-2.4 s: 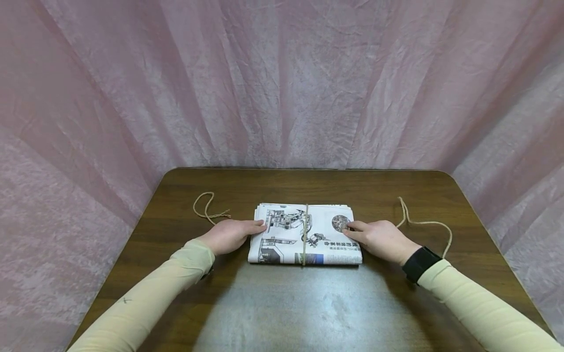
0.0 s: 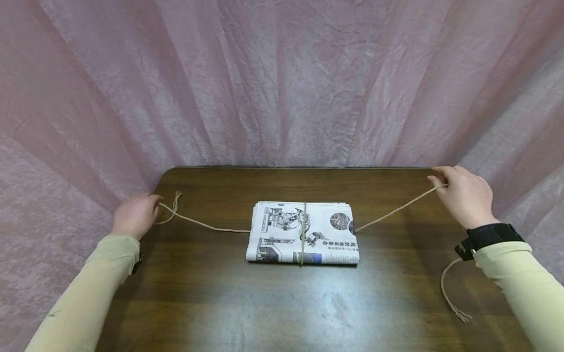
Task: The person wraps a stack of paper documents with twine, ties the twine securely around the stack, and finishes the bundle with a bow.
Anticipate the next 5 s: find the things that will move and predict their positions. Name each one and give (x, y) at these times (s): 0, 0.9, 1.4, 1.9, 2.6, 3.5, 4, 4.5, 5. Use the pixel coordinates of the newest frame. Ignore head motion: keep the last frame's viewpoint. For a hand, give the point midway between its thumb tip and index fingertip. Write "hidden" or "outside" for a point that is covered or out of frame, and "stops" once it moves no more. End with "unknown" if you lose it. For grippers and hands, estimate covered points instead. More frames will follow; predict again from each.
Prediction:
long piece of jute twine: (363, 227) (362, 231) (363, 230) (242, 232) (241, 232) (241, 228) (285, 168) (303, 179) (320, 211)
left hand: (159, 203) (162, 216) (164, 229) (167, 233) (176, 207) (233, 167) (272, 172) (283, 182) (299, 208)
right hand: (427, 175) (432, 213) (417, 218) (349, 225) (319, 233) (318, 197) (298, 179) (319, 184) (346, 198)

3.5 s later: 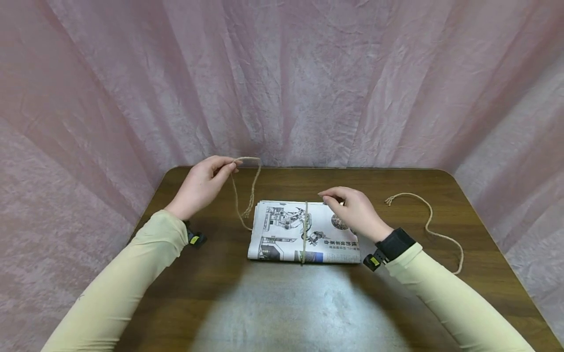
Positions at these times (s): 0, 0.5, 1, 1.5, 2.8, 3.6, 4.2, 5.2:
long piece of jute twine: (244, 224) (287, 166) (305, 177) (322, 209) (311, 220) (311, 224) stops
left hand: (236, 166) (275, 171) (285, 180) (301, 206) (312, 248) (309, 247) (335, 257) (352, 270)
right hand: (319, 196) (300, 178) (321, 183) (347, 197) (372, 210) (386, 212) (420, 213) (433, 204)

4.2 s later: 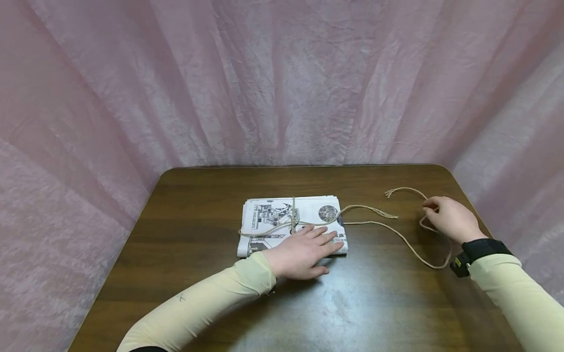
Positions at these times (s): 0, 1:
left hand: (333, 256) (350, 268)
right hand: (418, 209) (430, 199)

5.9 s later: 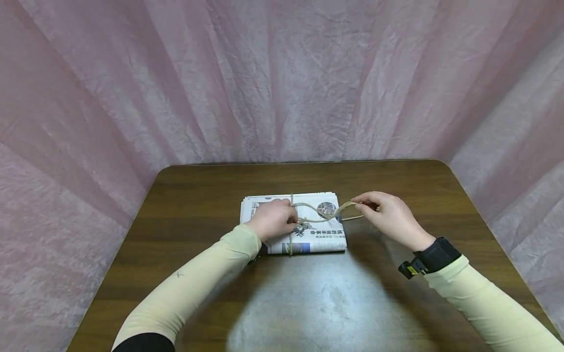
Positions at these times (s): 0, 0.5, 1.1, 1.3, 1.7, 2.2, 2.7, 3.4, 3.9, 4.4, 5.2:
long piece of jute twine: (312, 221) (314, 222) (317, 226) (315, 229) (314, 229) (312, 229) (316, 230) (328, 230) stops
left hand: (292, 224) (295, 222) (311, 244) (315, 251) (297, 226) (294, 224) unknown
right hand: (351, 203) (350, 203) (336, 211) (335, 216) (324, 235) (318, 246) (361, 258) (426, 254) (448, 253) (360, 240) (392, 241)

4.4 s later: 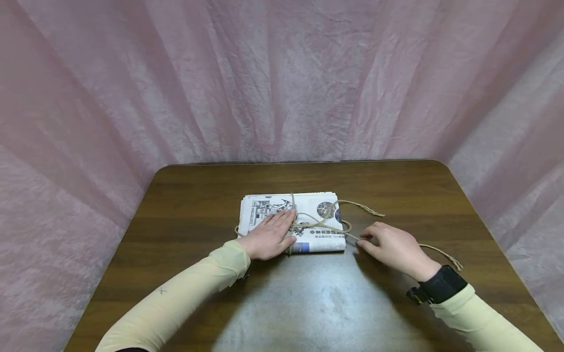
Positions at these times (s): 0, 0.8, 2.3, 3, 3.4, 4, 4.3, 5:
long piece of jute twine: (326, 227) (325, 226) (316, 226) (310, 221) (305, 219) (303, 221) stops
right hand: (360, 240) (391, 241) (348, 237) (341, 210) (347, 211) (339, 206) (326, 215) (314, 203)

